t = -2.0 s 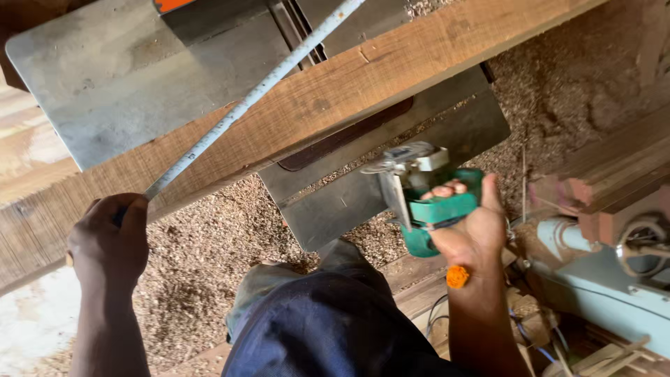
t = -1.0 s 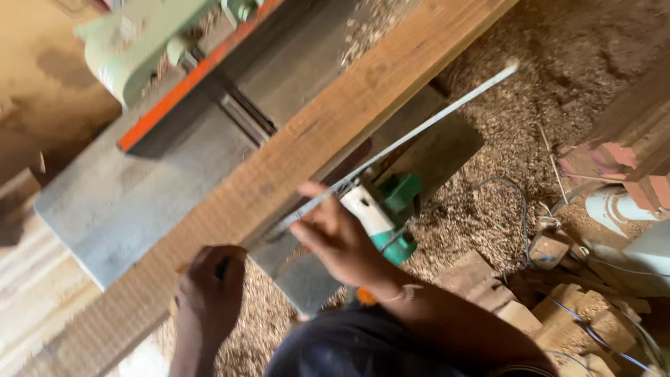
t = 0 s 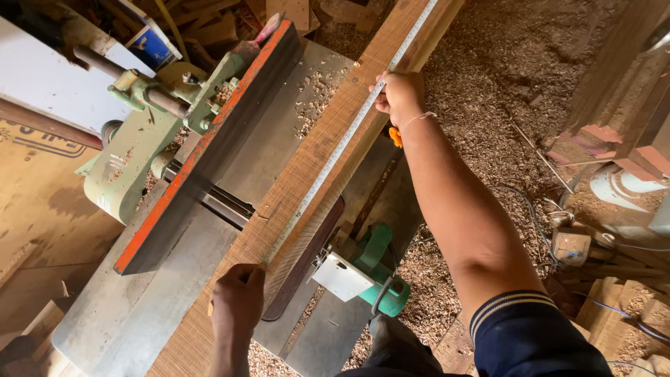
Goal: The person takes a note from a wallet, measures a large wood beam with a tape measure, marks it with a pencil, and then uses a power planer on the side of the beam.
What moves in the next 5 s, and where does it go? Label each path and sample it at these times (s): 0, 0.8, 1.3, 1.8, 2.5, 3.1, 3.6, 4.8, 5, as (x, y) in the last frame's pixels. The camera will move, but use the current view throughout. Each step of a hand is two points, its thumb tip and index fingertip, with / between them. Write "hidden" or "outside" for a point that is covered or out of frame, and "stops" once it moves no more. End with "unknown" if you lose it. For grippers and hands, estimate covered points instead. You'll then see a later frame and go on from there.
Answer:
green handheld circular saw: (359, 270) (359, 270) (359, 270) (301, 340) outside outside outside outside outside
tape measure: (330, 165) (303, 205) (215, 347) outside outside outside outside outside outside
left hand: (261, 266)/(259, 271) (209, 333)/(207, 332) outside outside outside outside outside outside outside
right hand: (386, 72)/(380, 79) (385, 206)/(400, 227) (348, 215)/(357, 233) (213, 321)/(222, 330) outside outside outside outside outside

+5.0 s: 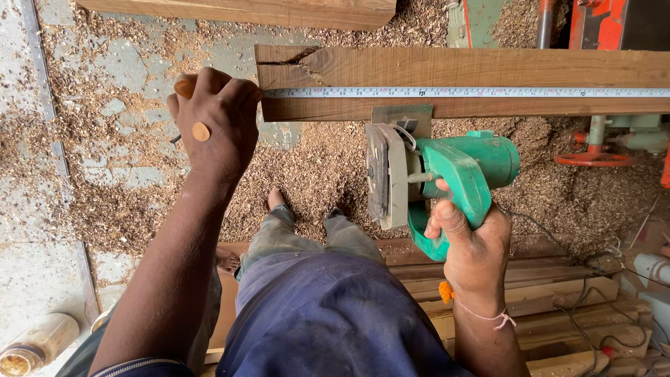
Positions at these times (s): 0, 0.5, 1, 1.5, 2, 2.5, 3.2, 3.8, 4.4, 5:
green handheld circular saw: (432, 180) (430, 171) (426, 166) (422, 159) (427, 161) (426, 181) (433, 174) (434, 170) stops
tape measure: (450, 92) (454, 88) (444, 87) (459, 92) (472, 85) (490, 97) (468, 86) stops
left hand: (257, 90)/(253, 94) (258, 88)/(252, 91) (251, 95)/(247, 97) (229, 103)/(227, 104) (230, 97)/(230, 98) (258, 92)/(258, 98) (264, 86)/(259, 87) stops
right hand: (445, 204)/(439, 185) (450, 194)/(432, 178) (444, 192)/(420, 178) (438, 192)/(427, 195) (435, 190)/(426, 191) (446, 198)/(430, 186) (454, 198)/(440, 186) (456, 196)/(441, 185) (458, 190)/(444, 179) (453, 188)/(442, 178)

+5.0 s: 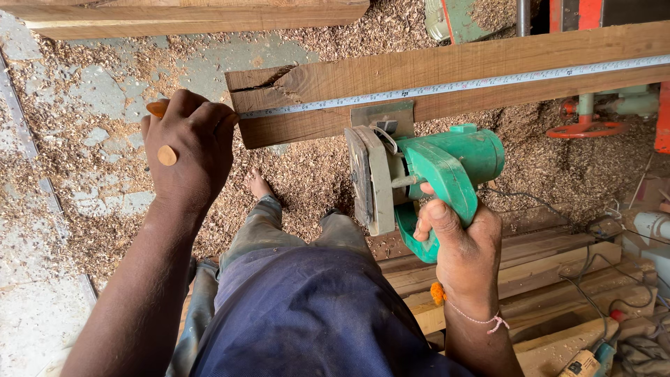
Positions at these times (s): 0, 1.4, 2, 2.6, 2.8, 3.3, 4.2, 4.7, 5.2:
tape measure: (440, 89) (474, 84) (469, 85) (468, 86) (488, 99) (509, 104) (367, 104) (260, 139) (180, 166)
left hand: (234, 117)/(227, 117) (232, 117)/(226, 120) (232, 117)/(226, 120) (258, 100)/(252, 98) (315, 92)/(306, 93) (353, 64)/(346, 61) (319, 72)/(315, 69) (279, 70)/(257, 78) (200, 155)/(193, 141)

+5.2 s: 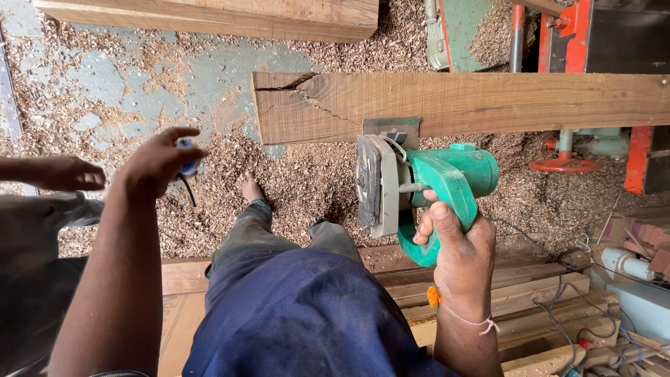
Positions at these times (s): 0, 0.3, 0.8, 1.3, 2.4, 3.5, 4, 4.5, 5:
green handheld circular saw: (420, 185) (421, 185) (421, 187) (421, 186) (402, 187) (406, 188) (407, 180) (407, 174) (405, 166)
tape measure: (186, 157) (197, 168) (220, 202) (218, 259) hidden hidden hidden hidden hidden
long wood beam with cracked end: (466, 103) (466, 103) (466, 103) (466, 103) (479, 98) (493, 91) (487, 86) stops
left hand: (208, 148)/(201, 135) (204, 148)/(206, 152) (225, 201)/(244, 205) (224, 267)/(233, 250) (255, 80)/(288, 97) (253, 82)/(277, 103) (254, 85)/(286, 102) (253, 86)/(289, 104) (256, 89)/(293, 108)
right hand: (439, 206)/(428, 196) (442, 205)/(430, 194) (440, 208)/(429, 197) (444, 208)/(432, 197) (450, 196)/(436, 193) (464, 187)/(445, 194) (463, 180)/(450, 195) (461, 173)/(449, 188) (460, 162)/(448, 177)

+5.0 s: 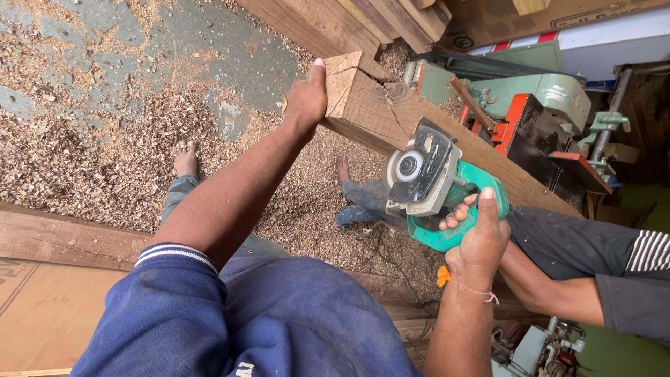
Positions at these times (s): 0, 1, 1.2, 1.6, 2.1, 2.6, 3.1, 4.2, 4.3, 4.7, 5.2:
green handheld circular saw: (440, 182) (446, 173) (447, 166) (450, 158) (456, 149) (460, 140) (469, 110) (508, 227) (499, 237) (462, 256) (458, 270)
long wood beam with cracked end: (469, 150) (469, 145) (470, 143) (393, 115) (393, 115) (392, 113) (392, 116) (489, 152) (494, 157) (515, 170) (536, 188)
left hand: (316, 66)/(334, 98) (316, 63)/(327, 93) (312, 65)/(322, 94) (310, 67)/(321, 96) (311, 69)/(324, 99) (309, 67)/(312, 91) (310, 71)/(327, 100) (314, 50)/(306, 66) (316, 48)/(323, 69) (326, 44)/(341, 67) (327, 42)/(340, 63)
right hand: (492, 191)/(472, 201) (496, 177)/(477, 189) (497, 172)/(479, 184) (501, 165)/(482, 177) (506, 154)/(485, 165) (511, 142)/(490, 154) (524, 109)/(500, 125) (572, 276)/(538, 267) (560, 283)/(527, 274) (513, 295)/(488, 283) (496, 301)/(476, 289)

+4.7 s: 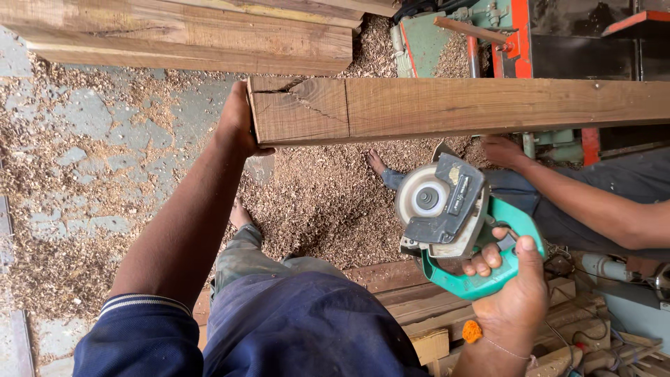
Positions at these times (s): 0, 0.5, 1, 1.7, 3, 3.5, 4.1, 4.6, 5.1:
green handheld circular saw: (459, 217) (460, 234) (457, 238) (458, 244) (474, 257) (480, 274) (492, 301) (490, 292) (489, 247)
long wood beam with cracked end: (455, 106) (457, 111) (463, 106) (460, 108) (464, 101) (471, 118) (484, 149) (503, 118) (504, 88)
left hand: (245, 78)/(277, 87) (244, 76)/(274, 84) (233, 75)/(267, 84) (237, 68)/(278, 80) (263, 54)/(301, 69) (319, 78)/(343, 87) (318, 132)/(334, 129) (311, 97)/(310, 89) (315, 19)/(307, 36)
right hand: (531, 242)/(501, 236) (518, 254)/(494, 248) (507, 256)/(485, 251) (511, 262)/(488, 258) (524, 278)/(503, 274) (524, 295)/(505, 291) (533, 324)/(514, 319) (534, 313)/(515, 309) (538, 265)/(516, 262)

